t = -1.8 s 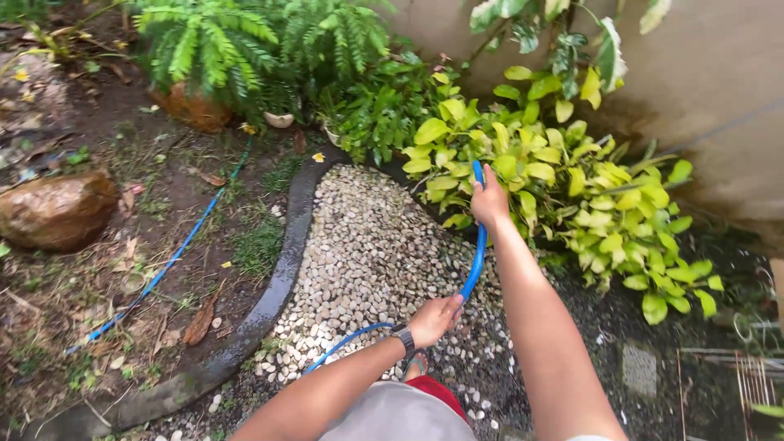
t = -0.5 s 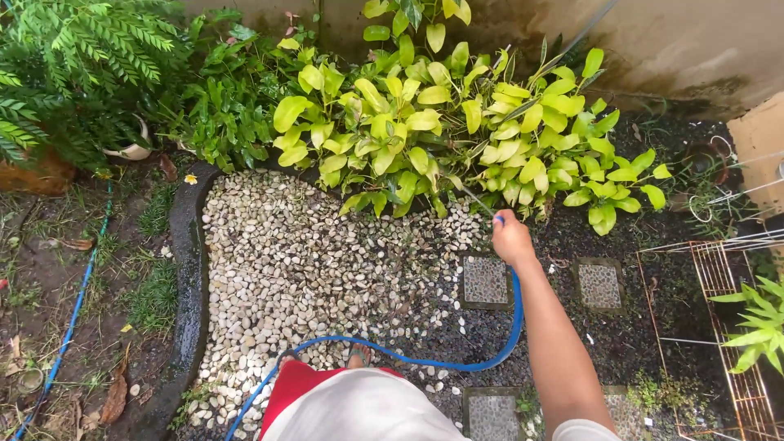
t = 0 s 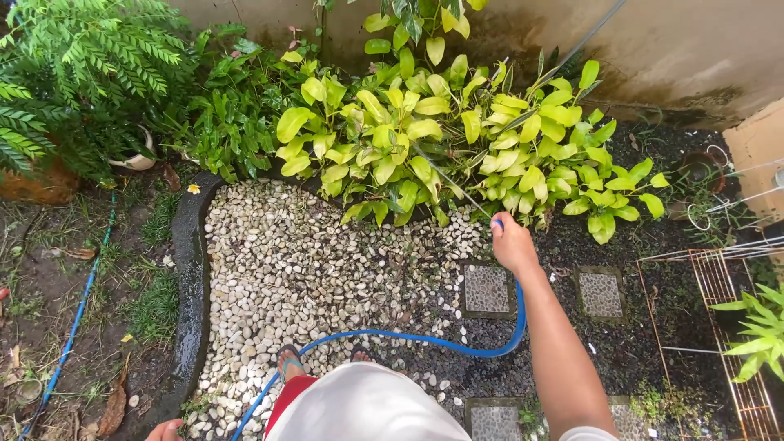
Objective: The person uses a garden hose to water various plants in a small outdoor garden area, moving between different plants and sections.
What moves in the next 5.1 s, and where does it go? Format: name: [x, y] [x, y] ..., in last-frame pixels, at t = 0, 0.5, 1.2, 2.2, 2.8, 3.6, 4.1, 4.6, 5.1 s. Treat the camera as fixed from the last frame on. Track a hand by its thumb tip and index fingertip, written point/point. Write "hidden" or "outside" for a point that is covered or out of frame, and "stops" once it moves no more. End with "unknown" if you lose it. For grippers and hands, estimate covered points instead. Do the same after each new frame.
blue garden hose: [472, 352] [444, 353] [343, 358] [191, 401] [225, 399] [372, 327] [413, 312] [385, 264] [438, 227]
right hand: [493, 224]/[491, 223] [459, 215]/[454, 217] [324, 224]/[327, 223] [104, 261]/[117, 254] [148, 198]/[161, 198] [372, 177]/[372, 176] [401, 196]/[396, 196] [313, 133]/[308, 142] [475, 52]/[468, 57]

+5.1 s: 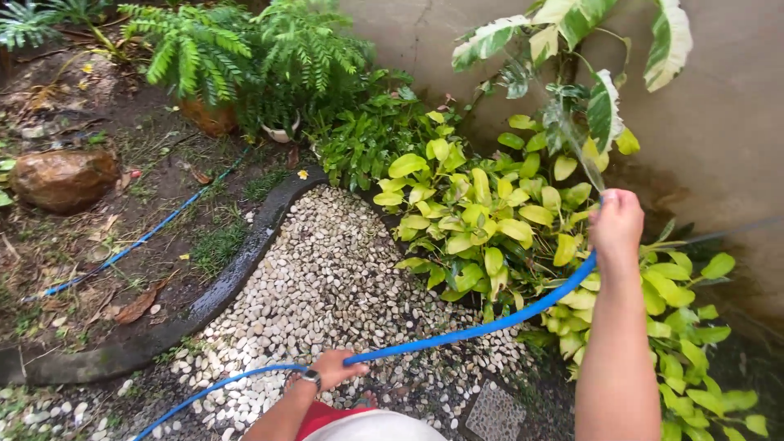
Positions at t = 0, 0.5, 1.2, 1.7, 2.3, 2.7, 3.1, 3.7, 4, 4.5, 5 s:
blue garden hose: [490, 327] [501, 388] outside outside [392, 358] [340, 315] [307, 308] [292, 312] [286, 316] [318, 296] [395, 276]
left hand: [368, 369]/[359, 373] [329, 359]/[298, 376] [341, 400]/[322, 395] [361, 400]/[311, 398] [305, 373]/[268, 391] [240, 330]/[213, 354] [210, 303]/[165, 321] [215, 315]/[173, 331] [210, 323]/[166, 347] [229, 312]/[190, 335] [313, 283]/[268, 302]
right hand: [611, 195]/[602, 195] [682, 263]/[676, 265] [626, 319]/[614, 335] [560, 260]/[551, 283] [500, 169]/[496, 189] [461, 135]/[463, 154] [449, 148]/[439, 166] [413, 141]/[404, 156] [356, 127]/[357, 152] [385, 107]/[390, 126] [476, 106]/[480, 124]

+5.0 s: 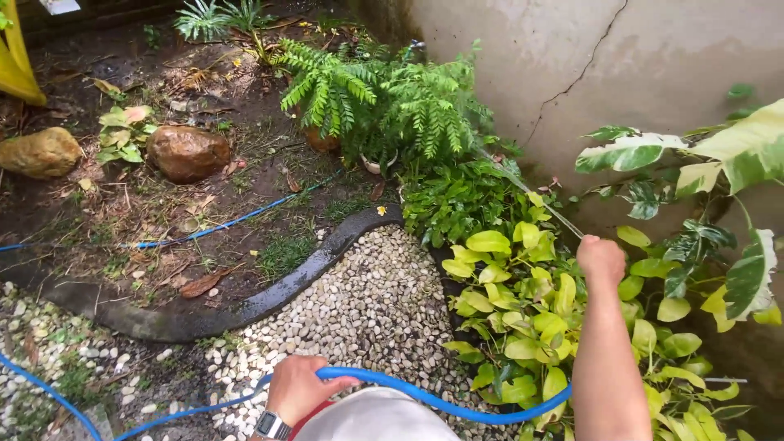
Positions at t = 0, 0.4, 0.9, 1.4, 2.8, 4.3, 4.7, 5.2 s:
blue garden hose: [447, 407] [462, 402] [477, 401] [487, 420] [439, 403] [327, 376] [355, 425] outside
left hand: [360, 381]/[311, 387] [377, 381]/[339, 399] [376, 380]/[347, 392] [392, 393]/[355, 402] [345, 396]/[327, 389] [197, 390]/[150, 407] [226, 404]/[179, 407] [280, 431]/[272, 407]
right hand: [596, 239]/[593, 256] [576, 227]/[571, 244] [603, 244]/[598, 261] [638, 272]/[624, 293] [531, 226]/[532, 244] [475, 182]/[473, 177] [522, 239]/[524, 243] [604, 345]/[601, 344]

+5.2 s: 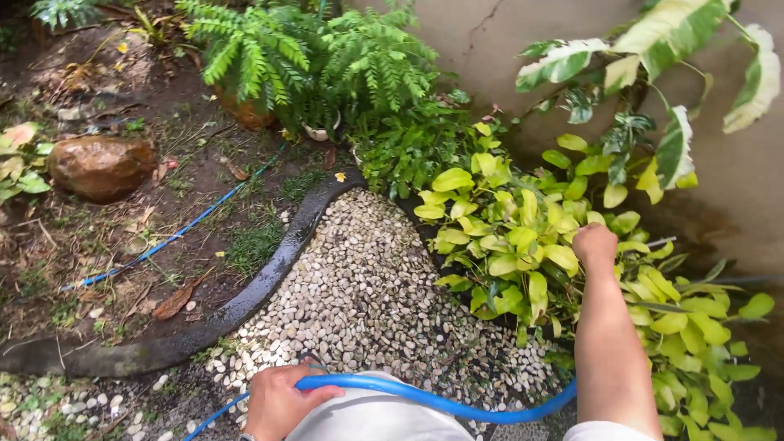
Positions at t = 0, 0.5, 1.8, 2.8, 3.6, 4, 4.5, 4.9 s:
blue garden hose: [453, 407] [504, 440] outside outside outside outside outside outside
left hand: [340, 390]/[322, 374] [411, 417]/[366, 421] outside outside outside outside outside outside
right hand: [585, 233]/[582, 233] [620, 262]/[614, 267] [612, 319]/[605, 315] [667, 397]/[661, 398] [633, 432]/[624, 422] outside outside outside

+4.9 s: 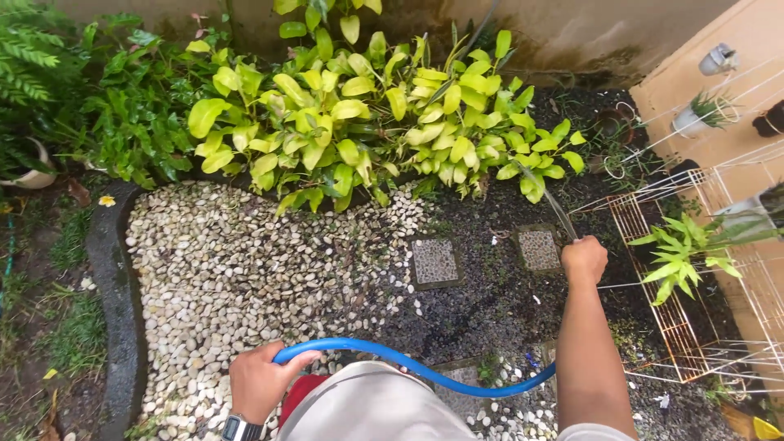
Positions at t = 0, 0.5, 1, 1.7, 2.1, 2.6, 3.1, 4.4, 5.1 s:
blue garden hose: [435, 377] [488, 375] [491, 365] [464, 337] [458, 327] [456, 318] [454, 323] [558, 392] [560, 400]
left hand: [316, 357]/[281, 371] [391, 346]/[359, 363] [391, 343]/[357, 362] [373, 286]/[340, 298] [370, 266]/[338, 272] [360, 262]/[333, 270] [359, 257]/[335, 267] [475, 303]/[452, 305] [482, 318]/[461, 317]
right hand: [575, 246]/[580, 244] [570, 237]/[566, 243] [613, 253]/[608, 253] [572, 245]/[569, 244] [590, 249]/[588, 251] [622, 264]/[617, 267] [644, 303]/[649, 305] [740, 409]/[733, 406] [747, 418]/[740, 418]

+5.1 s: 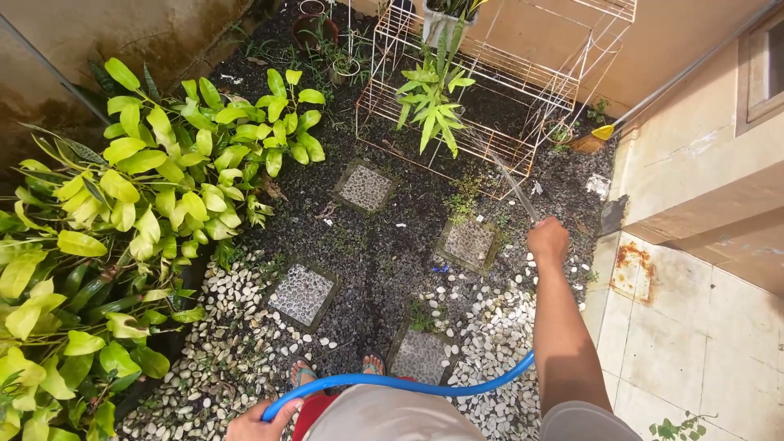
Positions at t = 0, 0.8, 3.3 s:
blue garden hose: [416, 386] [420, 366] [416, 370]
right hand: [539, 227]/[538, 230] [555, 185]/[549, 184] [483, 155]/[483, 161]

